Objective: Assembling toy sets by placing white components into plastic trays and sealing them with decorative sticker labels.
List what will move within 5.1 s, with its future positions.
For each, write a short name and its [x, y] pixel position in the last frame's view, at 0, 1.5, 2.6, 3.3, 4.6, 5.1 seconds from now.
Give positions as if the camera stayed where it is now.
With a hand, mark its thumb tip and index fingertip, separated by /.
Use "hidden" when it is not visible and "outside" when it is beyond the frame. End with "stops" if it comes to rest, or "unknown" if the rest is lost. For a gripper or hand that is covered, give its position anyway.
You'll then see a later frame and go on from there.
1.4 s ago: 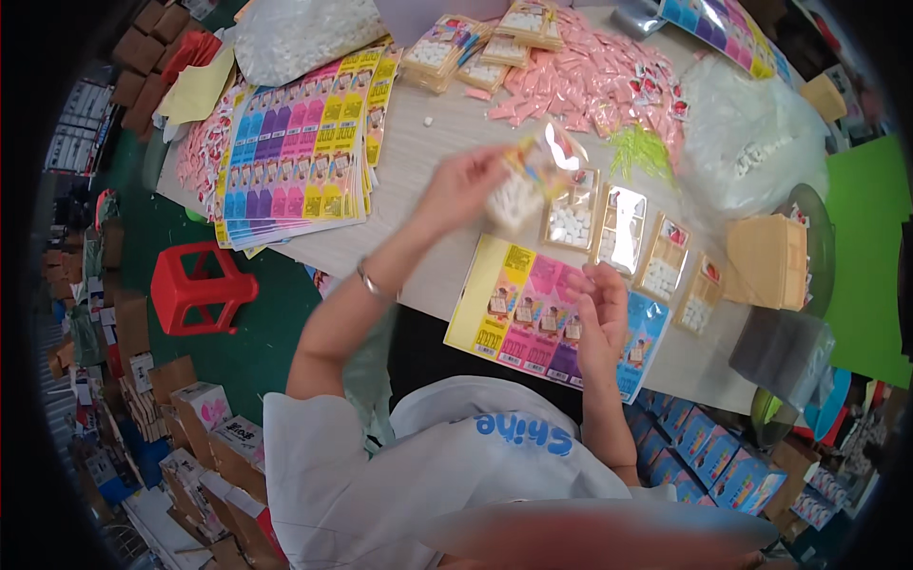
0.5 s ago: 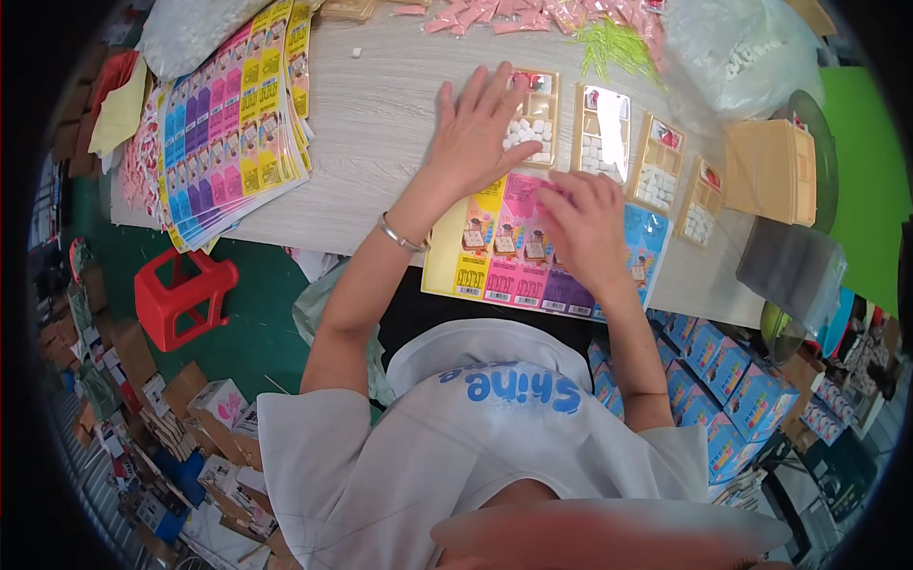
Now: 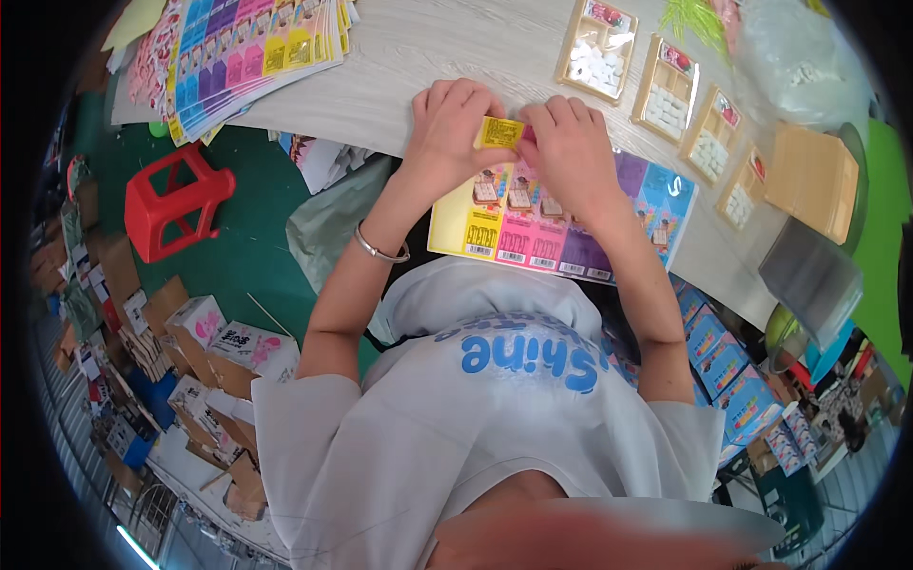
beige tray of white pieces: [598, 50] [598, 50] [598, 50] [610, 61] [593, 277] [568, 191]
yellow sticker label: [491, 185] [652, 312] [607, 41] [613, 48] [599, 274] [570, 186]
left hand: [504, 151]/[496, 110] [500, 75]/[500, 54] [585, 43]/[563, 39] [590, 50]/[589, 34] [565, 271]/[572, 272] [566, 182]/[578, 159]
right hand: [530, 144]/[529, 121] [713, 291]/[735, 287] [630, 52]/[675, 31] [667, 70]/[682, 48] [595, 292]/[620, 283] [597, 206]/[610, 172]

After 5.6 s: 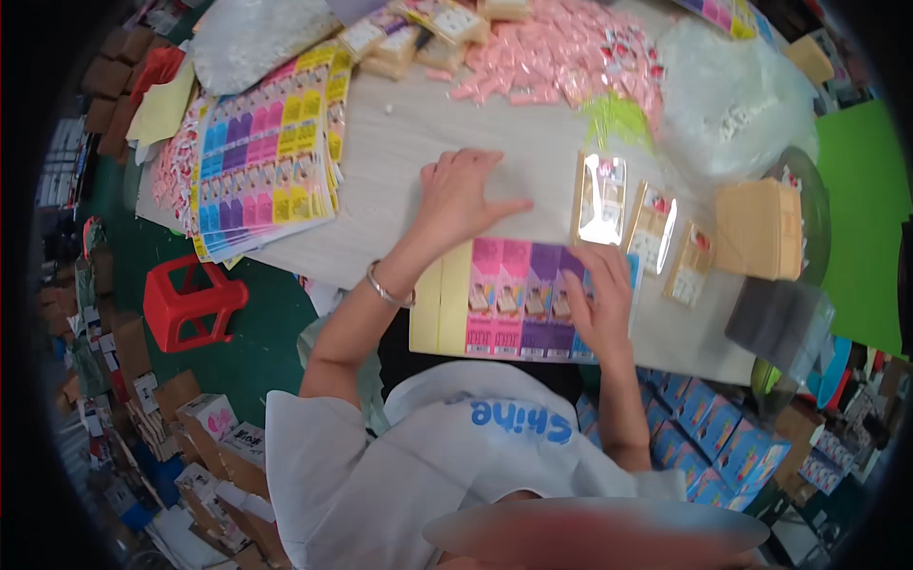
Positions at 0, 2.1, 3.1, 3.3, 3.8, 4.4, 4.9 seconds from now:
beige tray of white pieces: [601, 199] [554, 209] [549, 203] [549, 203] [569, 262] [557, 317] [508, 349]
pink sticker label: [482, 296] [555, 191] [556, 190] [559, 190] [569, 252] [542, 301] [517, 344]
left hand: [521, 195]/[492, 147] [549, 222]/[542, 194] [538, 193]/[517, 197] [547, 196]/[526, 187] [546, 245]/[552, 219] [511, 316]/[497, 291] [504, 352]/[513, 344]
right hand: [570, 274]/[581, 241] [599, 201]/[608, 196] [578, 197]/[593, 198] [577, 197]/[592, 198] [585, 225]/[578, 210] [563, 312]/[570, 302] [512, 367]/[526, 352]

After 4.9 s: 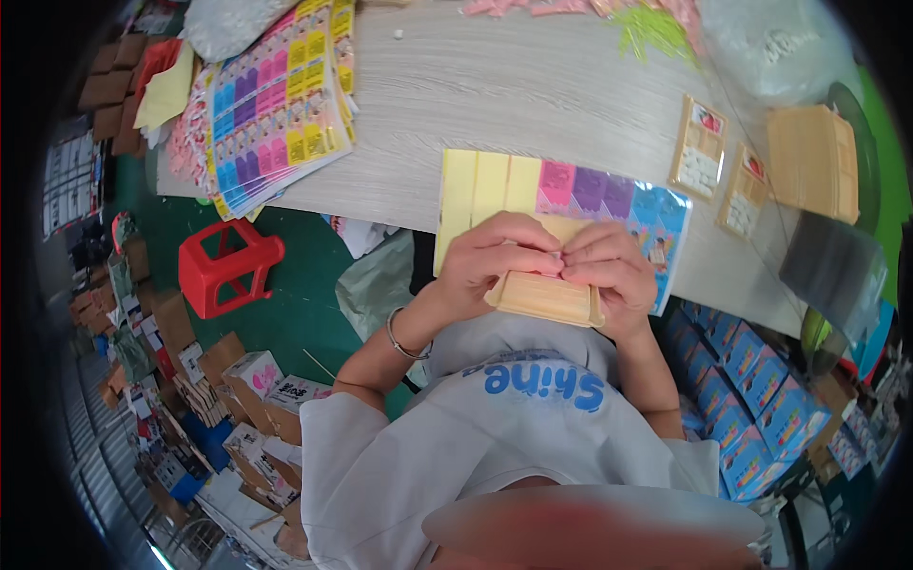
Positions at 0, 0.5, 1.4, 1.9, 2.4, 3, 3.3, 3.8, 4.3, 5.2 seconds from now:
beige tray of white pieces: [699, 147] [699, 147] [699, 147] [699, 147] [699, 147] [605, 120] [584, 110] [584, 110] [584, 110] [602, 125]
pink sticker label: [553, 199] [553, 199] [553, 199] [553, 199] [711, 398] [646, 88] [586, 85] [589, 96] [588, 94] [608, 121]
left hand: [545, 276]/[554, 266] outside [531, 176]/[518, 175] [527, 163]/[511, 165] [547, 147]/[541, 121] [631, 151]/[626, 76] [565, 88]/[555, 98] [564, 96]/[548, 102] [570, 104]/[552, 103] [582, 127]/[577, 104]
right hand: [553, 293]/[569, 276] [648, 229]/[650, 202] [567, 199]/[558, 184] [562, 180]/[556, 165] [771, 361]/[781, 361] [692, 118]/[704, 114] [627, 98]/[644, 96] [627, 101]/[644, 104] [610, 105]/[637, 106] [654, 122]/[662, 108]

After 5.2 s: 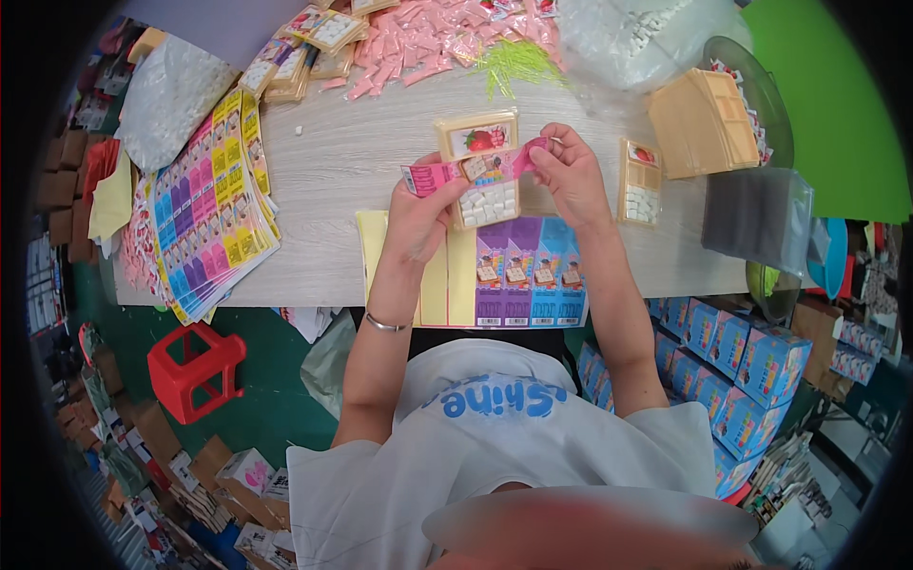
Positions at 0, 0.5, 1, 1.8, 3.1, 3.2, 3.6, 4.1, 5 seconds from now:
beige tray of white pieces: [481, 171] [496, 205] [497, 263] [458, 224] hidden hidden hidden hidden hidden
beige tray of white pieces: [641, 181] [641, 181] [641, 181] [641, 181] [641, 181] [641, 181] [641, 181] [606, 163] [458, 153]
pink sticker label: [481, 168] [484, 203] [472, 210] [457, 218] hidden hidden hidden hidden hidden
purple sticker label: [491, 271] [491, 271] [491, 271] [491, 271] [491, 271] [491, 271] [628, 427] [598, 300] [481, 213]
left hand: [463, 179]/[456, 159] [472, 214]/[451, 172] [464, 277]/[435, 255] [465, 217]/[469, 193] [436, 226]/[435, 226] [436, 224]/[435, 224] [457, 220]/[441, 198] [634, 209]/[638, 160] [425, 207]/[440, 185]
right hand: [530, 152]/[535, 136] [531, 219]/[523, 184] [505, 268]/[501, 248] [519, 267]/[528, 243] [467, 240]/[449, 228] [466, 238]/[450, 227] [692, 404]/[706, 393] [636, 304]/[668, 284] [536, 187]/[545, 146]

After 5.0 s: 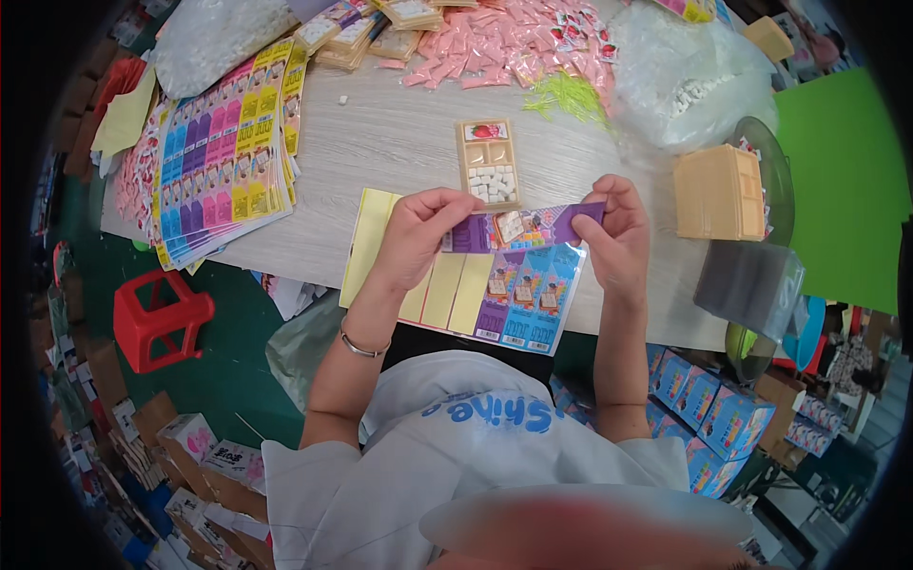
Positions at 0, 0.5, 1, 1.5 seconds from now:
purple sticker label: [522, 227] [494, 148] stops
left hand: [466, 207]/[482, 191] [477, 141]/[464, 151] [475, 156]/[450, 151] [482, 158]/[461, 151]
right hand: [572, 215]/[590, 180] [527, 142]/[542, 124] [515, 148]/[541, 133] [513, 149]/[541, 133]

